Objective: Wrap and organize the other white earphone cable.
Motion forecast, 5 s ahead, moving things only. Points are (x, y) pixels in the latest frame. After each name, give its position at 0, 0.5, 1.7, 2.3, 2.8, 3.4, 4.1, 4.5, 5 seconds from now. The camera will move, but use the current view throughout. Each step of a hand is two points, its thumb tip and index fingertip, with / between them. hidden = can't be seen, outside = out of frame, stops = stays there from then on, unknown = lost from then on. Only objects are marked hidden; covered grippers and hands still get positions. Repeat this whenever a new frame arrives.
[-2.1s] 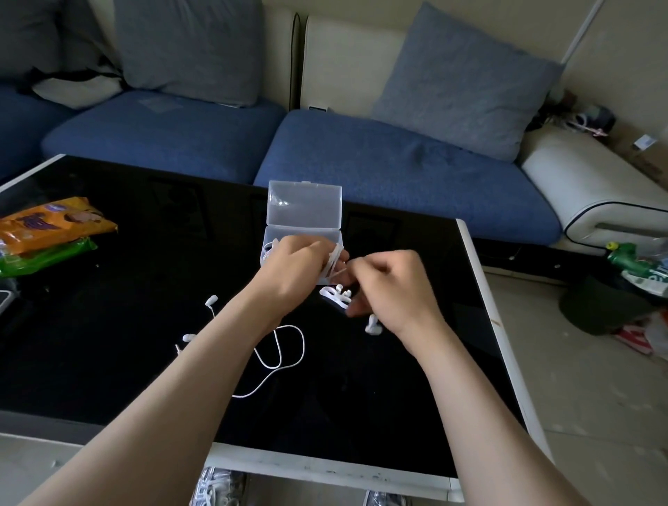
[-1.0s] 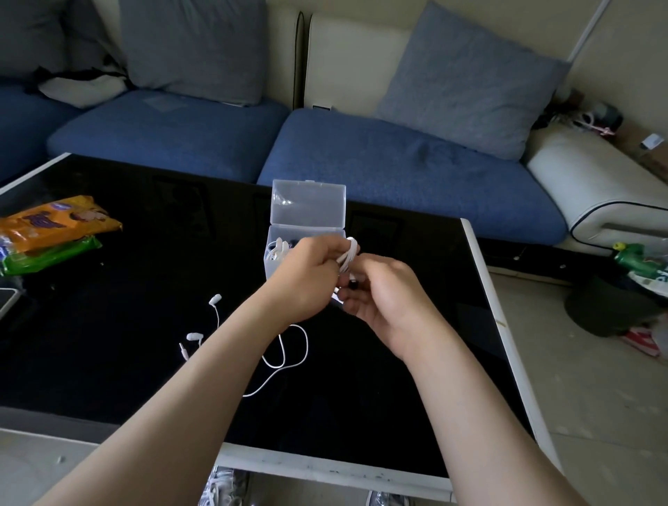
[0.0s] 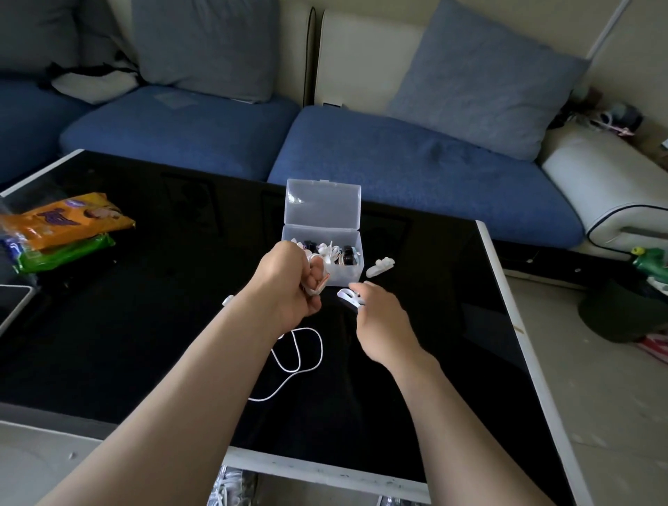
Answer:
white wired earphones: (314, 280) (313, 276) (337, 258) (345, 265) (343, 268) (349, 247) (355, 247) (363, 238) (366, 227)
white plastic cable clip: (351, 298) (355, 310) (360, 267) (369, 270) (362, 265) (367, 252) (373, 248) (379, 239) (376, 224)
left hand: (301, 285)/(317, 261) (314, 251)/(314, 259) (333, 243)/(349, 261) (339, 238)/(343, 272) (345, 235)/(345, 258) (348, 243)/(349, 242) (354, 244)/(373, 232) (350, 241)/(353, 236) (351, 231)/(349, 225)
right hand: (366, 308)/(351, 284) (368, 316)/(360, 308) (336, 281)/(340, 247) (350, 270)/(350, 258) (353, 269)/(349, 256) (349, 259)/(361, 241) (360, 258)/(364, 235) (360, 246)/(370, 236) (362, 235)/(374, 233)

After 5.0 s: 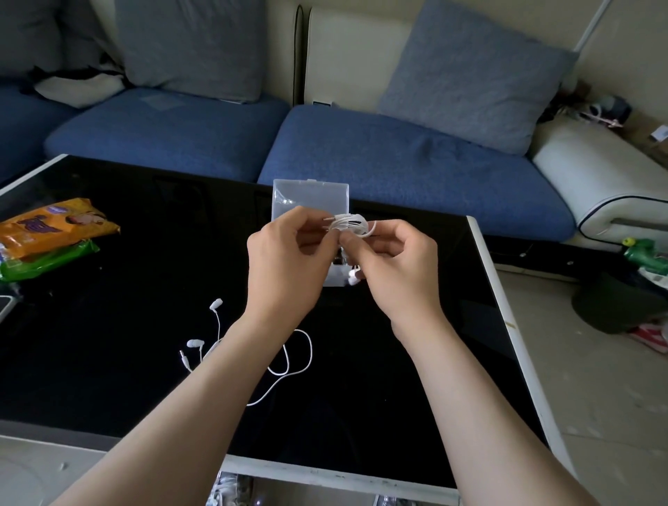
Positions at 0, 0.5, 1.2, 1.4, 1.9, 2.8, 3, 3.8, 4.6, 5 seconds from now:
white wired earphones: (350, 226) (346, 229) (346, 234) (345, 233) (348, 241) (329, 234) (327, 232) (315, 237) (315, 257) (319, 262)
white plastic cable clip: (357, 223) (365, 226) (366, 225) (362, 228) (355, 231) (322, 218) (314, 219) (293, 234) (325, 259) (325, 257)
left hand: (335, 231)/(332, 225) (344, 240)/(334, 236) (370, 254)/(356, 229) (364, 243)/(353, 226) (362, 253)/(323, 175) (325, 229)/(339, 234) (321, 230)/(337, 237) (309, 220)/(323, 237) (308, 249)/(326, 242) (320, 251)/(334, 250)
right hand: (345, 235)/(358, 232) (352, 238)/(360, 229) (356, 230)/(358, 219) (347, 234)/(351, 223) (376, 236)/(348, 223) (355, 246)/(346, 231) (349, 247)/(352, 234) (323, 258)/(326, 244) (312, 281)/(324, 252) (328, 266)/(325, 249)

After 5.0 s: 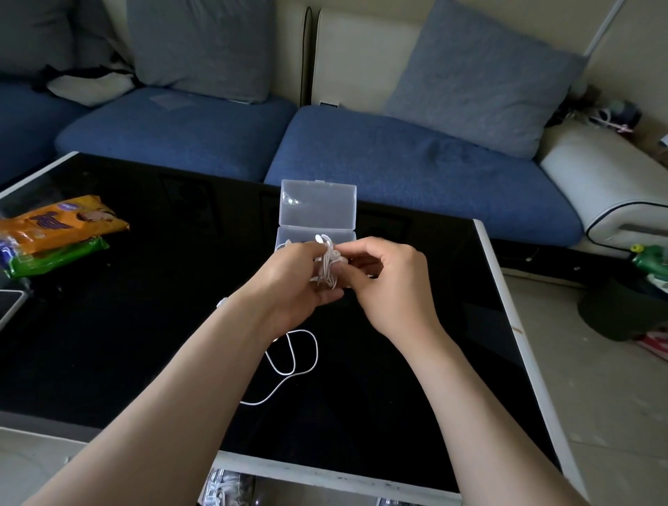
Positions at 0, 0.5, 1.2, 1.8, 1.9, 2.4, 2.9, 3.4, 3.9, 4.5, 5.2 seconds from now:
white wired earphones: (328, 263) (330, 282) (318, 246) (305, 250) (305, 250) (301, 249) hidden hidden hidden hidden hidden
white wired earphones: (289, 363) (289, 363) (289, 363) (289, 363) (289, 363) (289, 363) (282, 353) (330, 317) (364, 320) (363, 314) (346, 316)
white plastic cable clip: (334, 258) (331, 247) (328, 235) (308, 243) (308, 244) hidden hidden hidden hidden hidden hidden
left hand: (329, 252)/(343, 252) (336, 261)/(351, 279) (296, 250)/(318, 245) (274, 292)/(284, 249) (273, 291)/(287, 258) (257, 286)/(266, 274) (275, 316)/(267, 332) (280, 243)/(295, 245) (275, 235)/(283, 228) (287, 278)/(260, 271) (335, 254)/(339, 266)
right hand: (337, 267)/(335, 250) (345, 275)/(340, 257) (327, 243)/(321, 230) (310, 248)/(317, 260) (312, 251)/(315, 259) (318, 266)/(308, 255) (318, 317)/(306, 316) (398, 241)/(388, 233) (482, 252)/(473, 242) (413, 251)/(401, 259) (432, 210)/(410, 229)

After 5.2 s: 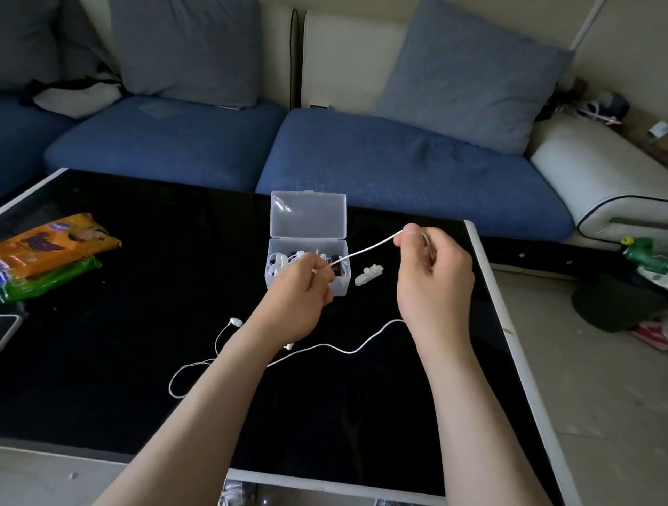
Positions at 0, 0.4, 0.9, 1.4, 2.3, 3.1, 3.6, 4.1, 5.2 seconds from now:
white wired earphones: (337, 329) (340, 343) (352, 346) (337, 357) (349, 322) (358, 336) (361, 291) (355, 342) (357, 292)
left hand: (324, 269)/(328, 281) (317, 272)/(322, 279) (352, 272)/(364, 262) (333, 275)/(346, 265) (338, 280)/(355, 299) (334, 268)/(344, 280) (354, 263)/(376, 271) (333, 275)/(345, 288) (334, 284)/(360, 292)
right hand: (415, 226)/(395, 244) (413, 287)/(410, 286) (407, 314)/(409, 307) (327, 328)/(325, 345) (366, 276)/(362, 274) (350, 269)/(344, 287) (386, 259)/(373, 285) (352, 278)/(345, 297) (374, 253)/(364, 273)

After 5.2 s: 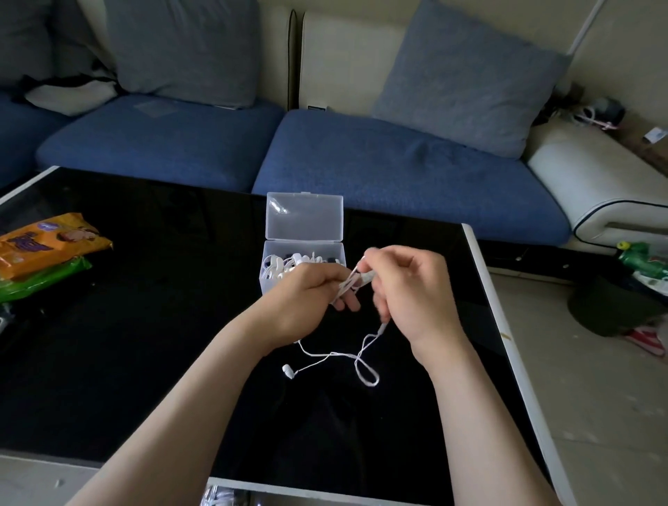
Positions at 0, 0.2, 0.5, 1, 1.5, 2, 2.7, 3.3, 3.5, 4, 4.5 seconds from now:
white wired earphones: (354, 297) (363, 285) (343, 264) (345, 281) (323, 252) (327, 258) (353, 282) (333, 274) (347, 305) (349, 276) (339, 277)
left hand: (330, 288)/(356, 297) (341, 281)/(372, 278) (336, 258)/(359, 251) (322, 279)/(342, 296) (300, 256)/(330, 253) (324, 251)/(341, 241) (336, 274)/(364, 284) (328, 277)/(334, 294) (334, 292)/(335, 318) (344, 265)/(357, 278) (339, 260)/(358, 274)
right hand: (371, 257)/(361, 278) (386, 255)/(372, 271) (362, 286)/(345, 299) (348, 277)/(348, 291) (366, 273)/(354, 279) (340, 301)/(327, 323) (374, 263)/(363, 266) (341, 295)/(332, 310) (351, 273)/(350, 278) (371, 261)/(347, 261) (352, 270)/(344, 265)

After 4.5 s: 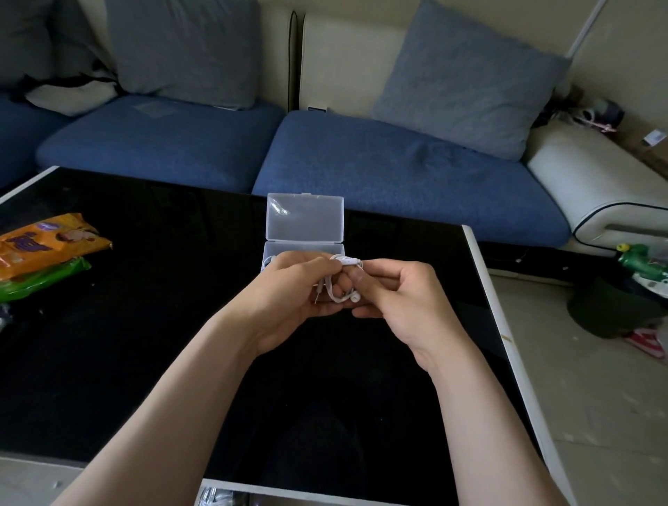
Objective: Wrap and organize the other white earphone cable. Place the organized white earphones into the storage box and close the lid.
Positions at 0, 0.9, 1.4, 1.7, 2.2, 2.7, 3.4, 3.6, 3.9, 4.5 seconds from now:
white wired earphones: (340, 279) (345, 265) (314, 253) (315, 260) (309, 265) (322, 255) (330, 250) (336, 248) (338, 253) (338, 254)
white plastic cable clip: (362, 278) (362, 278) (362, 278) (362, 278) (359, 296) (339, 250) (354, 257) (357, 262) (354, 268) (344, 242)
left hand: (340, 261)/(359, 275) (339, 254)/(356, 265) (303, 242)/(312, 247) (304, 248)/(315, 254) (301, 252)/(309, 259) (312, 244)/(323, 251) (321, 243)/(335, 252) (331, 247)/(345, 255) (331, 248)/(341, 254) (349, 248)/(346, 245)
right hand: (353, 272)/(345, 266) (357, 259)/(359, 261) (380, 303)/(385, 282) (364, 310)/(360, 264) (368, 303)/(376, 292) (353, 262)/(352, 236) (336, 263)/(344, 241) (341, 258)/(346, 248) (349, 265)/(334, 250) (342, 263)/(344, 234)

